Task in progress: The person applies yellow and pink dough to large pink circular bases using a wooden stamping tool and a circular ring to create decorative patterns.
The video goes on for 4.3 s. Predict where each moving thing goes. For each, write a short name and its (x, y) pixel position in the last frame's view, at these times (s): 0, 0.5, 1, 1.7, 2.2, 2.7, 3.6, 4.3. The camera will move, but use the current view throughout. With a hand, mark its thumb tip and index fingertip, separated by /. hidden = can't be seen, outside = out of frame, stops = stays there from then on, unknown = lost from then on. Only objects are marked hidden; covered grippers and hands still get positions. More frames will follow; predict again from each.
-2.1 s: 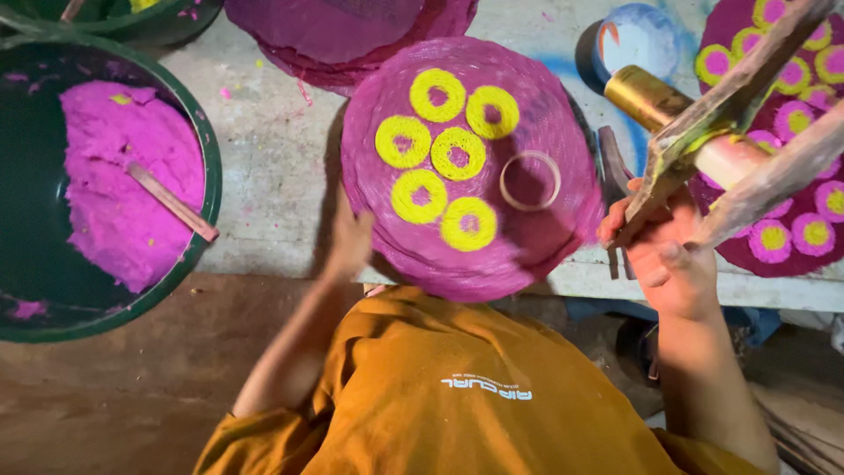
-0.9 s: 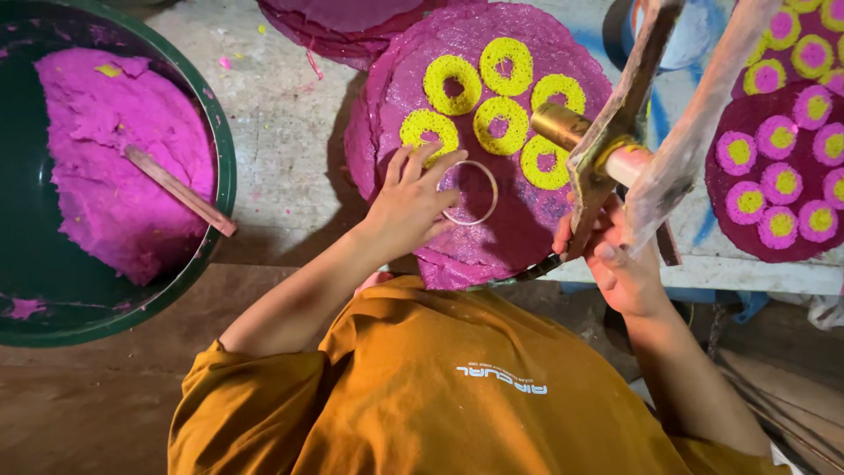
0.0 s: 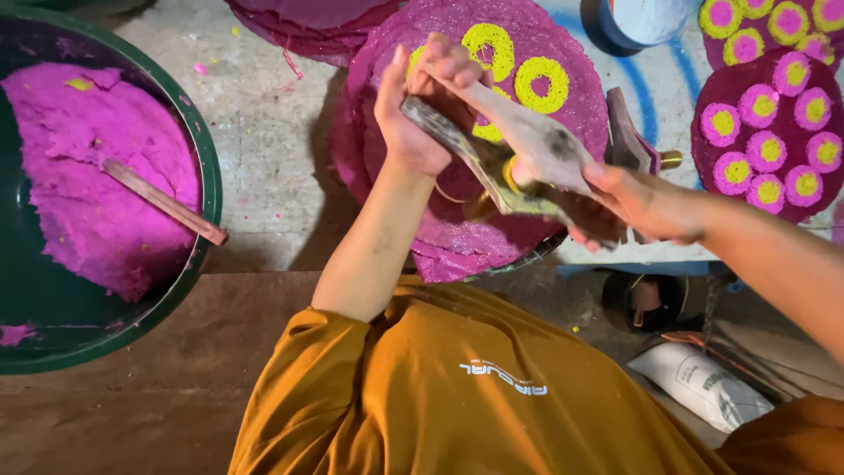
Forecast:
thin white ring mold: (462, 177) (462, 177) (462, 177) (475, 164) (515, 182) stops
wooden and brass press for yellow dough: (521, 169) (494, 155) (477, 140) (636, 137) (680, 173) (558, 174) (521, 149) (658, 187)
left hand: (391, 51)/(431, 62) (373, 73)/(388, 76) (354, 48)/(368, 58) (477, 205)/(462, 115) (509, 226)/(504, 136) (461, 53)/(482, 73) (429, 51)/(437, 77) (512, 230)/(497, 149)
right hand: (585, 170)/(566, 221) (537, 159)/(555, 213) (517, 153)/(524, 190) (728, 187)/(633, 193) (758, 237)/(650, 214) (607, 180)/(595, 235) (559, 163)/(556, 173) (724, 249)/(656, 246)

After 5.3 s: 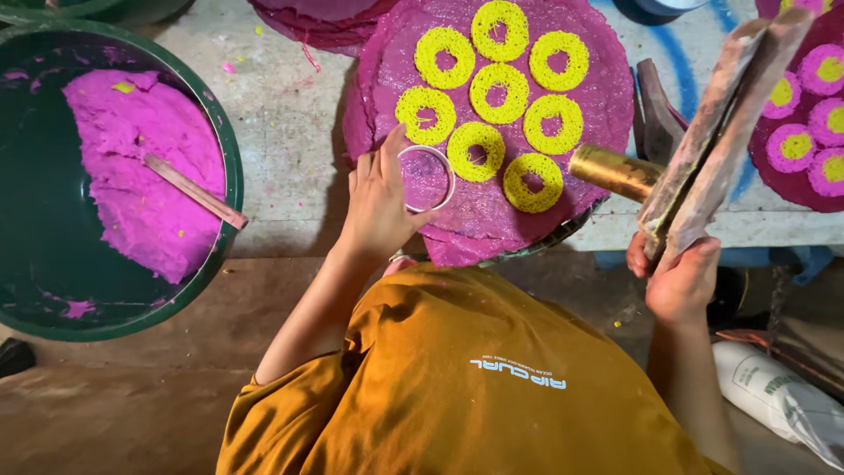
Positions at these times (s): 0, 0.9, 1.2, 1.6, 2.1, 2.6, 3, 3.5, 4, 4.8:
thin white ring mold: (422, 179) (358, 200) stops
wooden and brass press for yellow dough: (683, 191) outside (131, 454) outside outside outside outside outside outside outside
yellow-stained wooden spatula: hidden outside outside outside outside outside (26, 86) (1, 143) outside outside
left hand: (434, 218)/(394, 128) outside/(354, 423) (115, 424)/(161, 387) outside outside outside outside outside outside outside
right hand: (723, 252)/(645, 242) outside/(383, 437) outside/(237, 420) outside outside (10, 112)/(10, 108) (69, 95)/(25, 68) (10, 148)/(8, 141) outside outside

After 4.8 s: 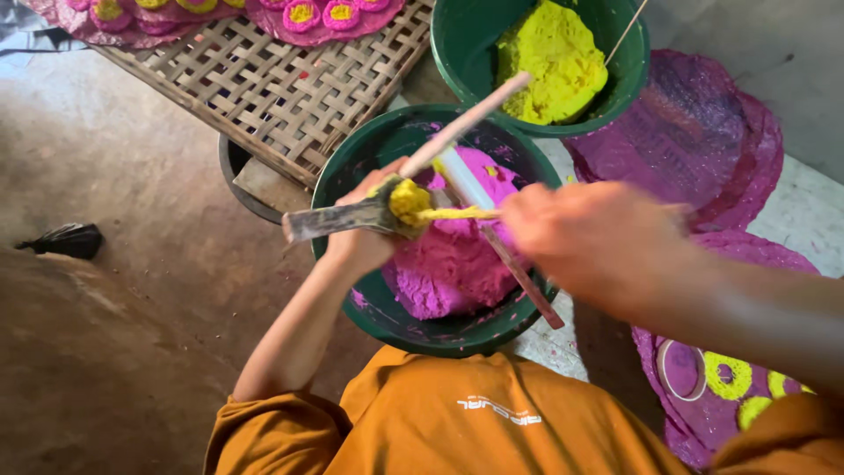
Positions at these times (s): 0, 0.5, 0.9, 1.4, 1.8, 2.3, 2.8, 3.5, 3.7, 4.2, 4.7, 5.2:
thin white ring mold: (682, 368) (682, 368) (682, 368) (682, 368) (682, 368) (682, 368) (682, 368) (682, 368) (682, 368) (682, 368) (713, 374) (632, 304)
wooden and brass press for yellow dough: (402, 205) (403, 199) (392, 150) (365, 109) (504, 168) (617, 376) (781, 395) (734, 356) (737, 360) (729, 341) outside outside
yellow-stained wooden spatula: (527, 214) (515, 214) (463, 216) (476, 203) (496, 149) (520, 83) stops
left hand: (428, 227)/(416, 170) (426, 210)/(417, 170) (412, 152)/(390, 120) (381, 121)/(361, 87) (498, 220)/(525, 198) (638, 406)/(648, 375) (827, 457)/outside (702, 278)/(730, 300) (703, 284)/(724, 301) (712, 269)/(722, 287) (770, 378)/(741, 319) (701, 362)/(677, 311)
right hand: (538, 234)/(530, 223) (513, 231)/(513, 219) (482, 235)/(466, 198) (501, 221)/(487, 195) (688, 132)/(685, 35) outside outside outside/(814, 443) outside/(834, 455) (841, 404)/(798, 405) outside outside

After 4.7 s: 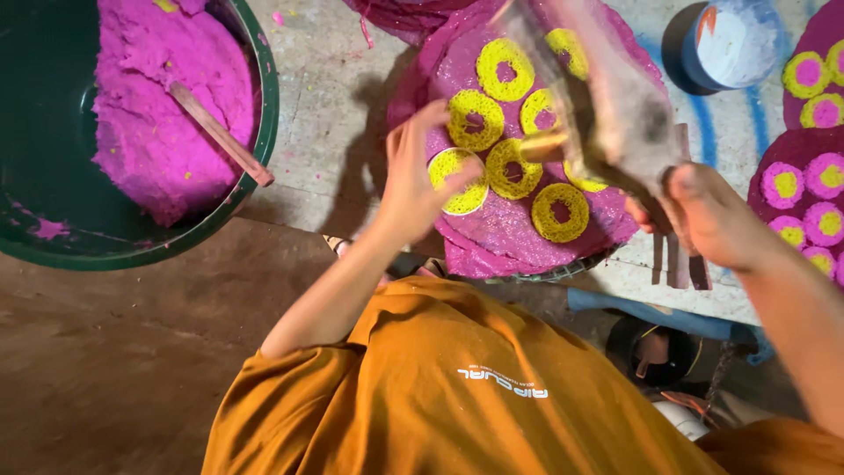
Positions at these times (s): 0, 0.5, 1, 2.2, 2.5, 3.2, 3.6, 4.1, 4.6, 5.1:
thin white ring mold: (456, 181) (378, 133) (332, 173) stops
wooden and brass press for yellow dough: (620, 129) (686, 15) outside outside stops
wooden and brass press for pink dough: (683, 218) (683, 218) (683, 218) (538, 136) (526, 91) (531, 93) (563, 83) (299, 401) outside outside
left hand: (475, 162)/(448, 103) (417, 171)/(343, 116) (363, 191)/(309, 142) outside outside (483, 3)/(492, 10) (476, 140)/(457, 59) (318, 445)/(363, 386) outside/(9, 338) outside
right hand: (679, 172)/(640, 199) (708, 94)/(651, 95) outside (600, 166)/(570, 210) (564, 115)/(562, 147) (567, 132)/(551, 148) (591, 129)/(569, 141) (381, 461)/(369, 343) outside/(59, 403) outside

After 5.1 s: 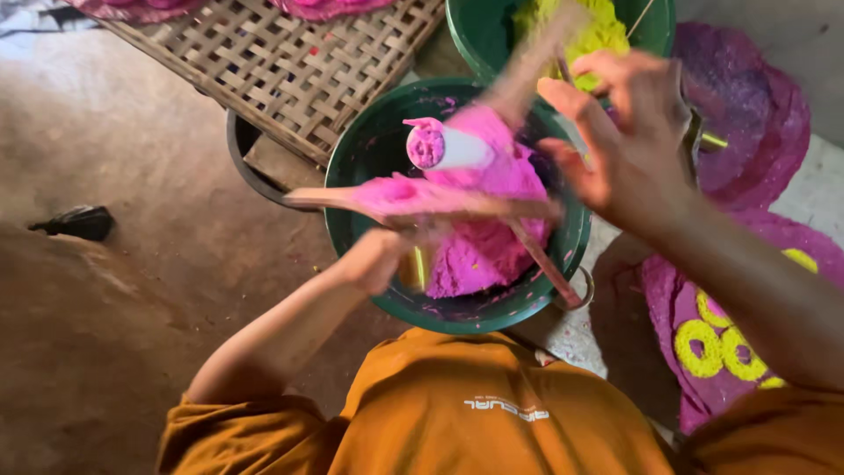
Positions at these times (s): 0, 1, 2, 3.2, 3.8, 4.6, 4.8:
wooden and brass press for pink dough: (429, 191) (359, 177) (457, 205) (447, 197) (399, 151) (433, 126) (430, 124)
pink-stained wooden spatula: (543, 261) (498, 254) (578, 227) (602, 214) (629, 198) (497, 205) (518, 208)
left hand: (429, 235)/(439, 220) (389, 177)/(367, 146) (480, 216)/(487, 187) (474, 213)/(467, 159) (460, 182)/(446, 146) (448, 126)/(432, 73) (443, 124)/(433, 75)
right hand: (555, 174)/(554, 134) (496, 272)/(467, 245) (522, 225)/(519, 213) (532, 220)/(523, 199) (595, 198)/(582, 177) (505, 215)/(502, 183) (528, 217)/(518, 186)

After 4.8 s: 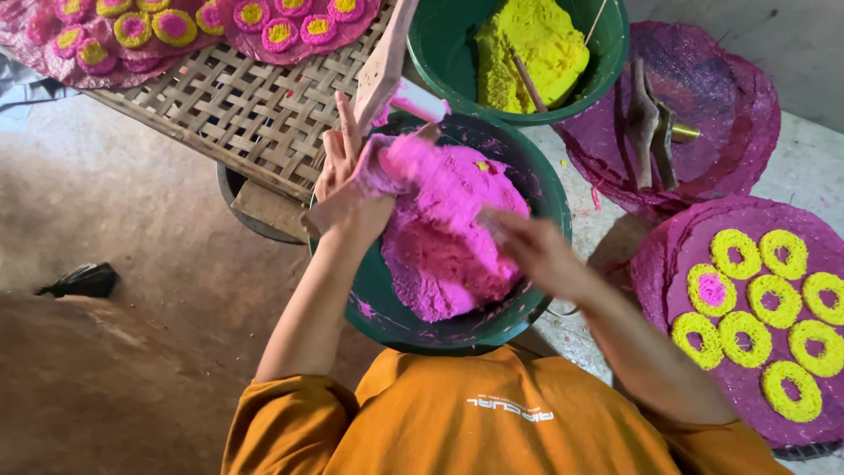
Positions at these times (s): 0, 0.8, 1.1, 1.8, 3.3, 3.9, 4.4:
wooden and brass press for pink dough: (382, 161) (453, 212) (662, 315) outside outside outside outside
pink-stained wooden spatula: (488, 224) (464, 264) stops
left hand: (396, 159)/(376, 116) (463, 258)/(469, 228) (630, 364)/(653, 323) outside outside (818, 228)/outside (688, 327)/(647, 280)
right hand: (494, 237)/(480, 207) (517, 238)/(520, 186) (709, 335)/(738, 304) outside outside outside outside

